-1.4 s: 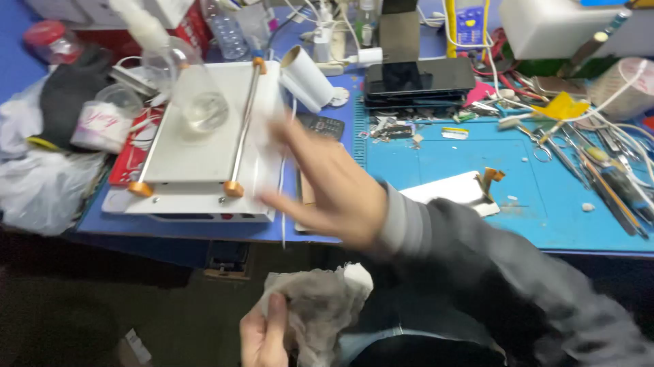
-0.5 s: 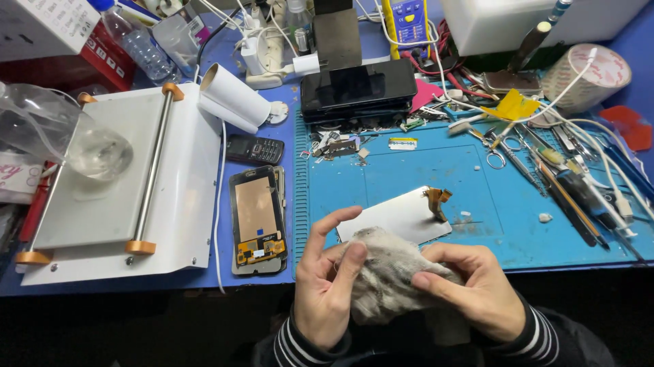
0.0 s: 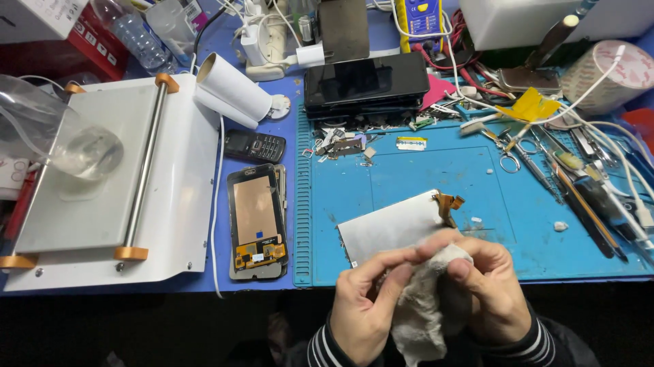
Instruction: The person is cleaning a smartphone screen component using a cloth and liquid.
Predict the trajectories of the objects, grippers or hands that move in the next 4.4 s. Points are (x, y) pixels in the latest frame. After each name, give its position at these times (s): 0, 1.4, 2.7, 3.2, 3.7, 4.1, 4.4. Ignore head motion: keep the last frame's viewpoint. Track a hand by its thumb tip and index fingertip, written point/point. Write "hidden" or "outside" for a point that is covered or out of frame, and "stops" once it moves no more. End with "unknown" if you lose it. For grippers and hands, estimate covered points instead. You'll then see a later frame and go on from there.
crumpled white cleaning cloth: (424, 301) (423, 255) (448, 233) (454, 231) (444, 220) (449, 227) (447, 221)
left hand: (408, 273)/(422, 259) (374, 250)/(377, 229) (411, 291)/(408, 237) stops
right hand: (452, 265)/(442, 271) (428, 281)/(411, 241) (452, 222)/(438, 200) (465, 234)/(449, 214) (459, 228)/(441, 211) (459, 236)/(442, 217) (457, 228)/(445, 213)

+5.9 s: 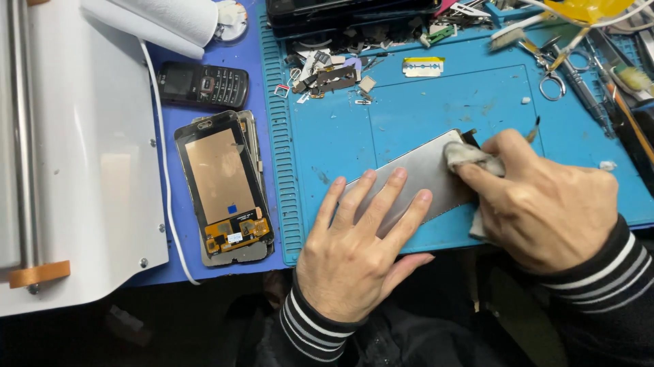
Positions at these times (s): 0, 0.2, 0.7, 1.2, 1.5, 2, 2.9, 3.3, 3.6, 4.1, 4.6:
crumpled white cleaning cloth: (471, 161) (455, 162) (464, 165) (470, 171) (470, 164) (474, 173) (469, 153) (478, 161) (470, 154) (481, 152) (487, 164)
left hand: (427, 255)/(426, 191) (427, 255)/(425, 189) (426, 254)/(426, 190) (426, 254)/(425, 190) (425, 256)/(425, 192) (428, 256)/(427, 192) (427, 254)/(427, 189) (427, 254)/(427, 189) (427, 253)/(427, 188) (440, 268)/(438, 200) (441, 269)/(441, 199)
right hand: (487, 180)/(473, 157) (474, 179)/(457, 161) (483, 182)/(465, 161) (482, 193)/(468, 166) (486, 181)/(468, 154) (483, 197)/(473, 168) (486, 171)/(476, 145) (488, 172)/(485, 158) (485, 167)/(476, 147) (494, 178)/(485, 144) (501, 187)/(493, 155)

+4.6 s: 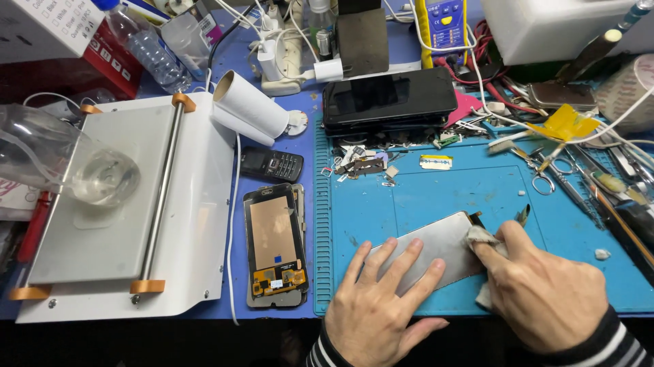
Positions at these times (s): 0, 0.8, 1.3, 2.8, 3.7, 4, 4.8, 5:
crumpled white cleaning cloth: (484, 242) (484, 241) (477, 230) (482, 238) (471, 250) (481, 254) (480, 266) (468, 257)
right hand: (497, 261)/(488, 234) (504, 263)/(488, 239) (491, 254)/(487, 232) (492, 274)/(491, 246) (487, 266)/(478, 250) (498, 277)/(488, 254) (495, 284)/(486, 271) (480, 271)/(473, 258)

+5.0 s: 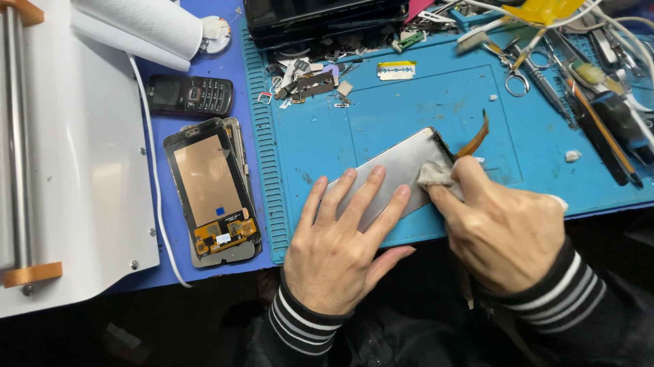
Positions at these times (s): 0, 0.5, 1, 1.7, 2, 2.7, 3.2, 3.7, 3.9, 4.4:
crumpled white cleaning cloth: (438, 178) (447, 175) (452, 177) (466, 191) (459, 176) (462, 170) (441, 147) (441, 145) (465, 174) (455, 166)
right hand: (452, 193)/(444, 179) (463, 191)/(455, 178) (468, 191)/(456, 174) (478, 212)/(467, 188) (469, 202)/(459, 172) (469, 192)/(461, 158) (455, 163)/(452, 149) (456, 158)/(451, 148) (476, 200)/(466, 171) (468, 191)/(463, 164)

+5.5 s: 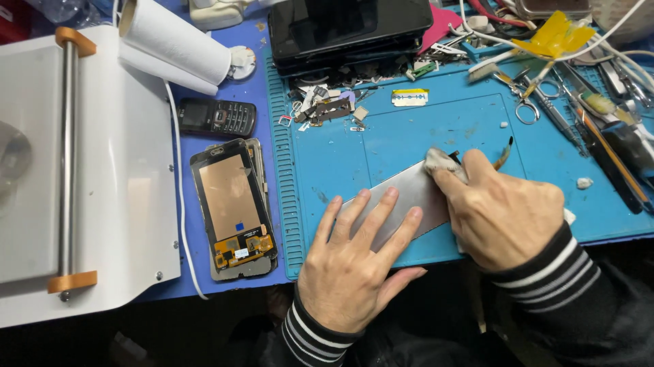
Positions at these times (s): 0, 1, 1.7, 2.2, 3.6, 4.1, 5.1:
crumpled white cleaning cloth: (443, 164) (466, 177) (474, 198) (478, 190) (477, 191) (480, 203) (487, 207)
left hand: (421, 269)/(418, 208) (432, 280)/(429, 217) (429, 278)/(426, 216) (432, 279)/(429, 217) (431, 278)/(428, 214) (426, 271)/(424, 210) (426, 267)/(423, 207)
right hand: (457, 179)/(444, 159) (479, 196)/(466, 169) (490, 232)/(475, 188) (492, 222)/(480, 185) (491, 215)/(481, 185) (490, 226)/(471, 195) (499, 232)/(484, 198)

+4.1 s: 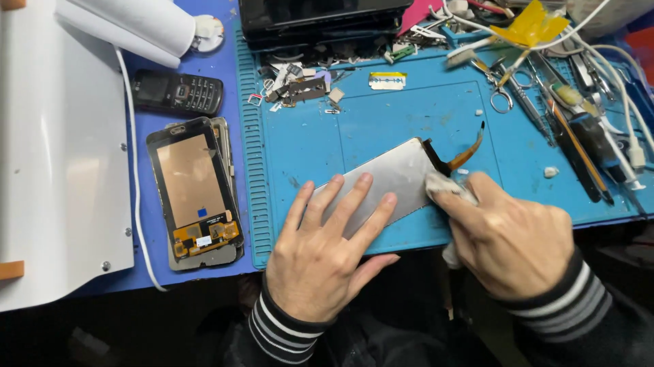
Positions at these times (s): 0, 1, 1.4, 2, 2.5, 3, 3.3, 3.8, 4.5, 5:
crumpled white cleaning cloth: (447, 188) (453, 192) (446, 186) (422, 187) (438, 198) (446, 194) (437, 173) (435, 169) (428, 194) (477, 254)
right hand: (456, 211)/(439, 180) (465, 216)/(451, 183) (454, 208)/(443, 177) (439, 204)/(427, 183) (452, 216)/(437, 184) (457, 216)/(440, 182) (445, 190)/(439, 168) (444, 190)/(437, 168) (452, 224)/(428, 196) (490, 277)/(454, 245)

